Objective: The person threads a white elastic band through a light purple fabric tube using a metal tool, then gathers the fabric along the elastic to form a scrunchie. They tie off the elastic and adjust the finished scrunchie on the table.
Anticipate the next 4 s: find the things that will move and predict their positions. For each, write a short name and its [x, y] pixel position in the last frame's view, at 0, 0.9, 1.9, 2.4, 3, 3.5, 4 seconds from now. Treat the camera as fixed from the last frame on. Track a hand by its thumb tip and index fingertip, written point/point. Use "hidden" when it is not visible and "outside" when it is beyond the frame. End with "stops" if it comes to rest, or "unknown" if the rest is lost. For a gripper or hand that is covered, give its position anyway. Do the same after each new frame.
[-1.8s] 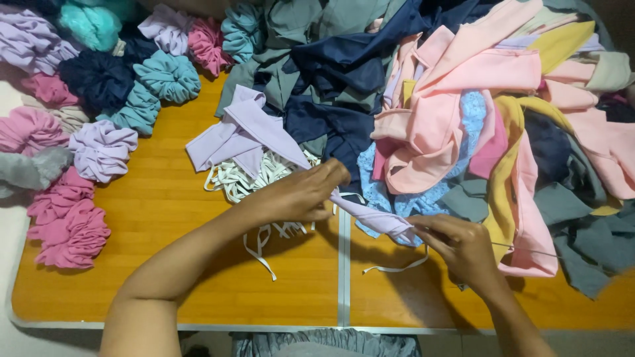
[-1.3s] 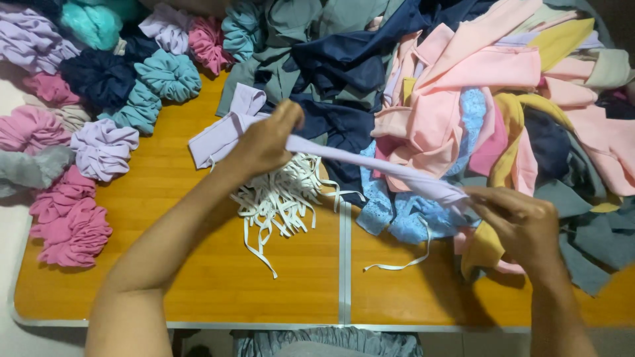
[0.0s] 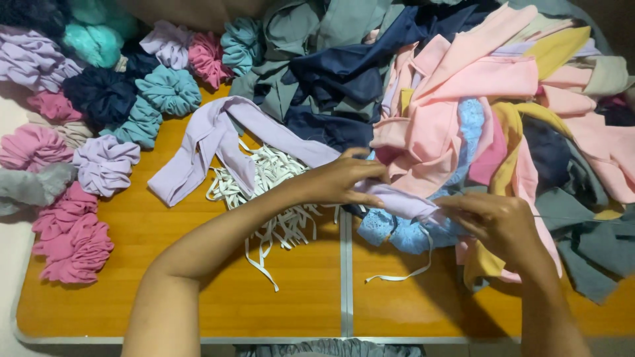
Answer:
light purple fabric tube: [273, 131] [281, 136] [280, 137] [282, 137] [283, 140] [277, 134] [281, 138]
thin metal rod: [536, 216] [529, 227] [519, 233] [527, 236] [522, 238] stops
left hand: [381, 208]/[385, 187] [380, 212]/[379, 201] [379, 210]/[374, 201] [401, 215]/[406, 207] [410, 225]/[418, 196] [373, 207]/[370, 194] [407, 219]/[403, 213]
right hand: [447, 218]/[440, 204] [431, 214]/[421, 205] [421, 217]/[413, 209] [434, 217]/[432, 203] [421, 216]/[415, 199] [431, 219]/[428, 210] [425, 222]/[420, 212]

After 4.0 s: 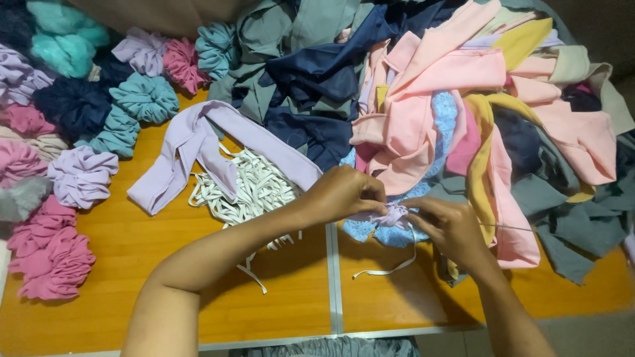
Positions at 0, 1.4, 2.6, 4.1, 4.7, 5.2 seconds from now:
light purple fabric tube: [258, 139] [257, 141] [252, 139] [246, 143] [252, 150] [248, 149]
thin metal rod: [493, 225] [424, 222] [428, 222] [422, 224] stops
left hand: [386, 213]/[382, 207] [360, 220]/[383, 198] [345, 226]/[350, 176] [348, 220]/[333, 208] [401, 241]/[381, 209] [349, 219]/[337, 200]
right hand: [404, 215]/[399, 205] [450, 238]/[433, 226] [464, 244]/[435, 225] [451, 243]/[428, 228] [452, 246]/[423, 228] [447, 241]/[430, 228]

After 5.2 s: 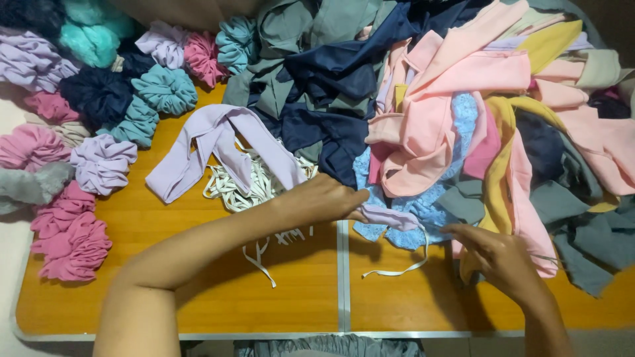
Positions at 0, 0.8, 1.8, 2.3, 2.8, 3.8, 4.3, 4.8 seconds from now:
light purple fabric tube: [266, 144] [272, 151] [272, 164] [281, 161] [298, 177] [288, 168] [299, 178] [319, 188]
thin metal rod: [439, 229] [437, 226] [508, 259] [440, 236] [432, 234] [449, 235] [453, 236] [438, 235]
left hand: [363, 219]/[352, 199] [393, 248]/[399, 190] [428, 250]/[415, 222] [361, 218]/[344, 201] [428, 235]/[407, 219] [380, 207]/[376, 177] [373, 211]/[362, 200] [435, 242]/[420, 213]
right hand: [462, 246]/[445, 232] [467, 248]/[440, 229] [432, 241]/[421, 231] [457, 248]/[439, 237] [438, 243]/[426, 232] [461, 249]/[445, 239] [468, 250]/[452, 239] [443, 243]/[435, 233]

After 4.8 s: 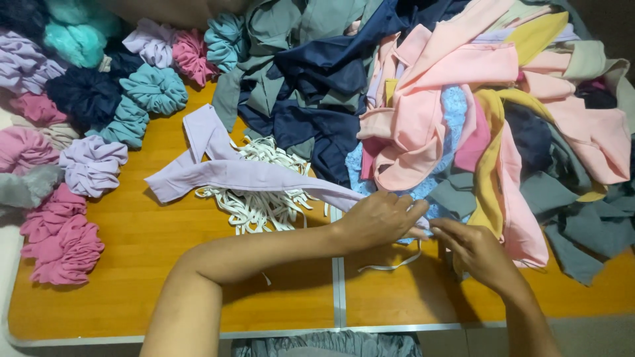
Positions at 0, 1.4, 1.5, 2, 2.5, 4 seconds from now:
light purple fabric tube: [313, 185] [291, 186] [294, 189] [352, 194] [296, 202] [302, 184]
thin metal rod: [433, 229] [439, 230] [435, 228] [450, 229] hidden hidden
left hand: [430, 236]/[414, 208] [359, 216]/[344, 201] [370, 211]/[355, 204] [341, 184]/[362, 172] [365, 215]/[363, 216] [350, 196]/[350, 202]
right hand: [437, 237]/[429, 228] [450, 240]/[438, 231] [445, 239]/[434, 230] [461, 241]/[449, 231] [439, 241]/[428, 232] [446, 236]/[434, 228]

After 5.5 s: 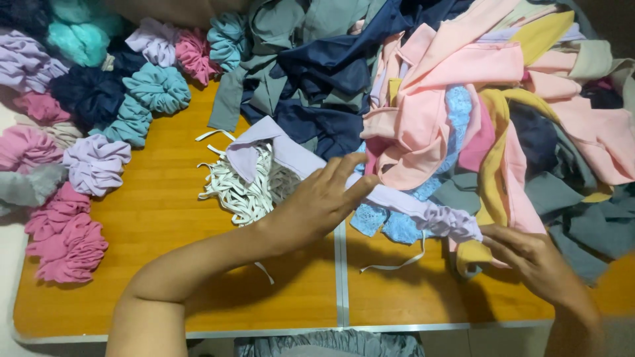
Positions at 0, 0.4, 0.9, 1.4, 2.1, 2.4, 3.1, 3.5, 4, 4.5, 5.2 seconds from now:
light purple fabric tube: [382, 195] [386, 208] [402, 215] [391, 209] [416, 223] [392, 207] [413, 218] [400, 207] [395, 194] [396, 187] [401, 205]
left hand: [348, 193]/[374, 180] [367, 211]/[373, 199] [392, 219]/[371, 209] [365, 204]/[369, 185] [388, 219]/[392, 223] [361, 207]/[368, 182] [385, 210]/[388, 213] [391, 203]/[388, 162] [308, 179]/[315, 152] [316, 129]/[307, 95] [385, 198]/[376, 202]
right hand: [491, 246]/[478, 233] [488, 245]/[479, 234] [469, 244]/[457, 232] [485, 249]/[472, 234] [469, 244]/[457, 234] [492, 251]/[478, 237] [471, 242]/[460, 229] [484, 249]/[472, 236] [496, 242]/[485, 227] [500, 232]/[486, 225] [480, 238]/[470, 232]

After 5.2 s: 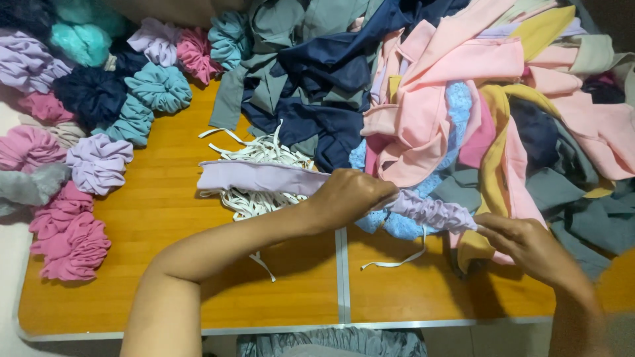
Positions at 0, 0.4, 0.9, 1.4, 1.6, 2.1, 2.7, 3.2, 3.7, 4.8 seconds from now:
light purple fabric tube: [402, 201] [395, 199] [417, 203] [400, 198] [413, 200] [400, 198] [398, 198] [409, 206] [405, 203] [409, 210]
left hand: [386, 194]/[377, 198] [385, 182]/[386, 143] [396, 192]/[400, 195] [375, 182]/[368, 179] [385, 190]/[390, 191] [374, 182]/[370, 182] [353, 197]/[347, 176] [368, 200]/[364, 192] [368, 210]/[370, 159] [372, 204]/[362, 201]
right hand: [482, 234]/[471, 228] [481, 235]/[472, 228] [473, 229]/[465, 218] [476, 231]/[465, 224] [476, 227]/[465, 217] [477, 233]/[466, 222] [479, 234]/[468, 224] [473, 235]/[461, 226] [467, 235]/[455, 228] [464, 237]/[452, 229]

